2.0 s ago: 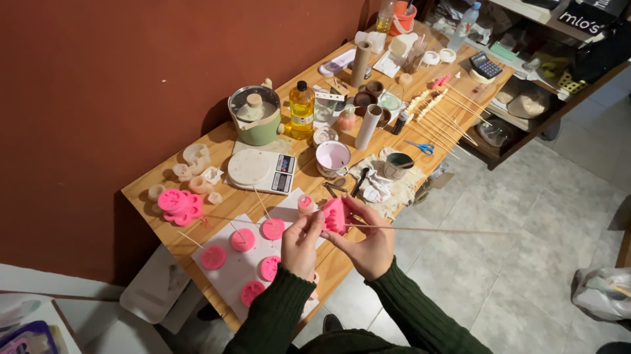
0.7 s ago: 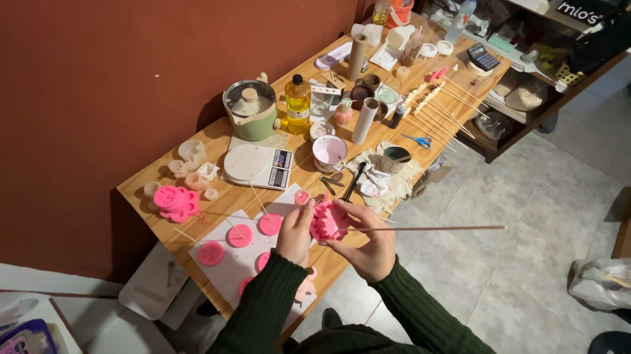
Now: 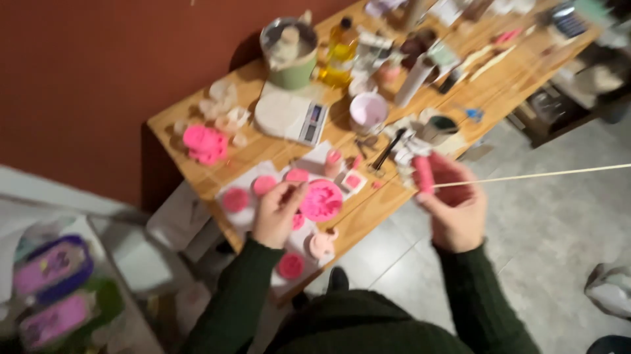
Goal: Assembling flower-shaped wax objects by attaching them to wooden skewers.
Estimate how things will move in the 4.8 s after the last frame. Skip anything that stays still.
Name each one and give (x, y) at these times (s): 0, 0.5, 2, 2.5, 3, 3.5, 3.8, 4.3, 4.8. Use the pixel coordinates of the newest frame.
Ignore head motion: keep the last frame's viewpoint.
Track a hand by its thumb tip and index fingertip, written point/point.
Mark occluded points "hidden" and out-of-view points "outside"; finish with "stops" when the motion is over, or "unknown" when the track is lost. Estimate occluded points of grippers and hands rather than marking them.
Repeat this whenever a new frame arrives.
round pink silicone mold: (320, 200) (291, 223) (325, 202) stops
pink wax flower on skewer: (424, 175) (427, 202) (488, 265) (577, 239) (613, 93) (554, 45) (518, 49) (506, 55) (506, 35)
left hand: (307, 189)/(307, 190) (278, 217)/(278, 217) (513, 293)/(530, 247) (621, 265)/outside (504, 133)/(508, 132) (444, 140)/(444, 138) (448, 145)/(449, 143) unknown
right hand: (407, 199)/(434, 157) (420, 220)/(436, 191) (512, 282)/(514, 266) (605, 260)/(608, 257) (626, 118)/(626, 116) (570, 64)/(571, 63) (533, 62)/(536, 61) (522, 70)/(525, 70) (587, 14)/(588, 9)

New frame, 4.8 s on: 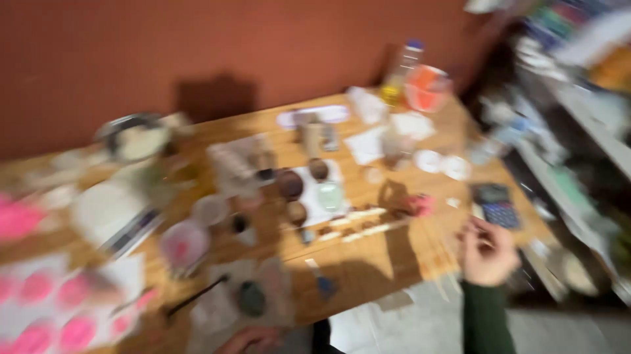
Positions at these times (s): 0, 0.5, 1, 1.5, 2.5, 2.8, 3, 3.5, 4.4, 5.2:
round pink silicone mold: (74, 291) (74, 291) (74, 291) (118, 241) outside outside outside outside outside outside
pink wax flower on skewer: (74, 290) (74, 290) (74, 290) (118, 240) outside outside outside outside outside outside
left hand: (264, 344)/(267, 341) outside outside outside outside outside outside outside outside (21, 310)/(39, 308)
right hand: (468, 229)/(471, 223) outside (50, 298)/(85, 264) (123, 241)/(134, 234) outside outside outside outside outside outside

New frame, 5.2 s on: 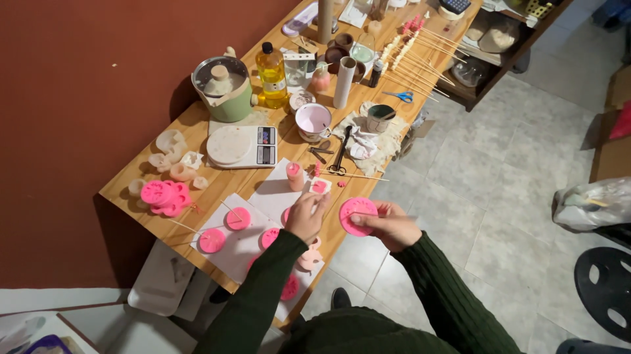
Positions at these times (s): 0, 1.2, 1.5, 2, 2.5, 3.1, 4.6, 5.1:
round pink silicone mold: (358, 216) (345, 236) (342, 229) (346, 232) (342, 236) (339, 214) (343, 218) (338, 203)
pink wax flower on skewer: (358, 215) (343, 236) (340, 230) (344, 233) (341, 238) (340, 217) (344, 219) (338, 204)
left hand: (327, 198)/(325, 203) (329, 216)/(336, 231) (322, 217)/(327, 225) (337, 218)/(330, 217) (327, 207)/(336, 219) (323, 204)/(324, 209) (333, 205)/(320, 185) (319, 194)/(311, 194)
right hand: (350, 220)/(354, 214) (343, 231)/(341, 225) (340, 223)/(338, 218) (342, 234)/(345, 222) (344, 240)/(344, 222) (358, 218)/(349, 204) (334, 232)/(340, 223) (346, 211)/(346, 199)

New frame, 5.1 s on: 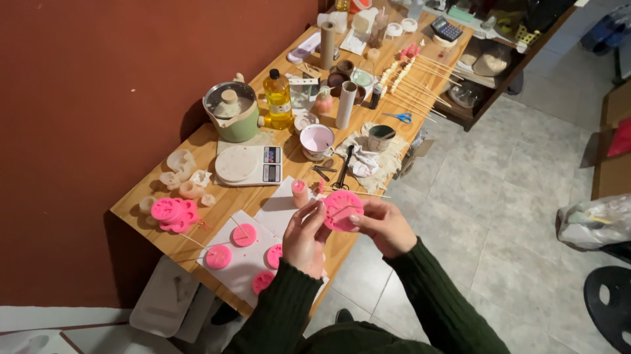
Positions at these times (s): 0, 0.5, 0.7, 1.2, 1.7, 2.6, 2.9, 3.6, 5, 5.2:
round pink silicone mold: (342, 210) (337, 219) (338, 222) (332, 210) (325, 222) (327, 219) (327, 218) (326, 213) (282, 200) (277, 218)
pink wax flower on skewer: (342, 211) (337, 218) (339, 221) (332, 209) (325, 222) (325, 221) (326, 218) (331, 217) (372, 207) (385, 225)
left hand: (324, 201)/(316, 203) (317, 205)/(320, 196) (319, 208)/(328, 202) (312, 206)/(313, 206) (312, 212)/(319, 213) (317, 200)/(323, 207) (314, 204)/(318, 211) (314, 205)/(322, 217) (282, 195)/(275, 192) (271, 210)/(268, 209)
right hand: (350, 218)/(349, 207) (357, 212)/(347, 211) (354, 210)/(340, 210) (350, 208)/(345, 211) (340, 214)/(335, 213) (340, 209)/(335, 208) (338, 203)/(335, 205) (319, 234)/(338, 204) (354, 217)/(375, 196) (367, 233)/(389, 211)

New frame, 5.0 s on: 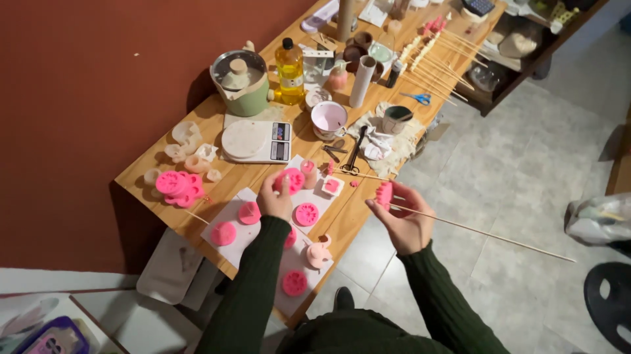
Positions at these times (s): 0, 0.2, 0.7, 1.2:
round pink silicone mold: (289, 181) (283, 198) stops
pink wax flower on skewer: (385, 195) (397, 214) (428, 239) (525, 243)
left hand: (289, 177)/(282, 172) (277, 189)/(274, 189) (324, 211)/(313, 198) (541, 265)/(542, 213)
right hand: (365, 204)/(388, 183) (377, 221)/(401, 199) (455, 242)/(415, 227) (548, 240)/(498, 232)

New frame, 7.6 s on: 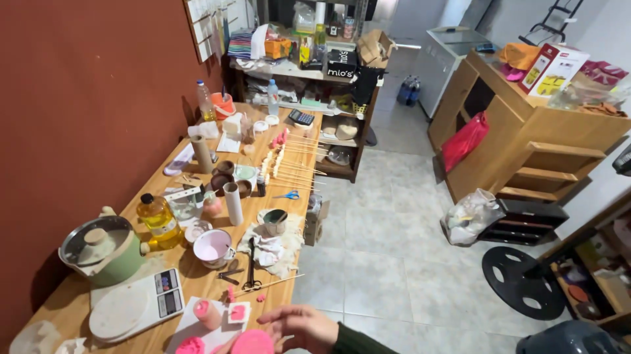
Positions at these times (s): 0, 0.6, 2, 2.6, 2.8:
round pink silicone mold: (252, 344) (278, 312) (279, 341) (277, 346) (282, 350)
left hand: (246, 346)/(251, 323) (251, 345)/(250, 327) outside/(267, 342) (267, 339)/(264, 352) (264, 342)/outside
right hand: (278, 332)/(261, 327) (291, 303)/(286, 307) (288, 338)/(272, 337) (287, 343)/(278, 333) (291, 346)/(279, 335)

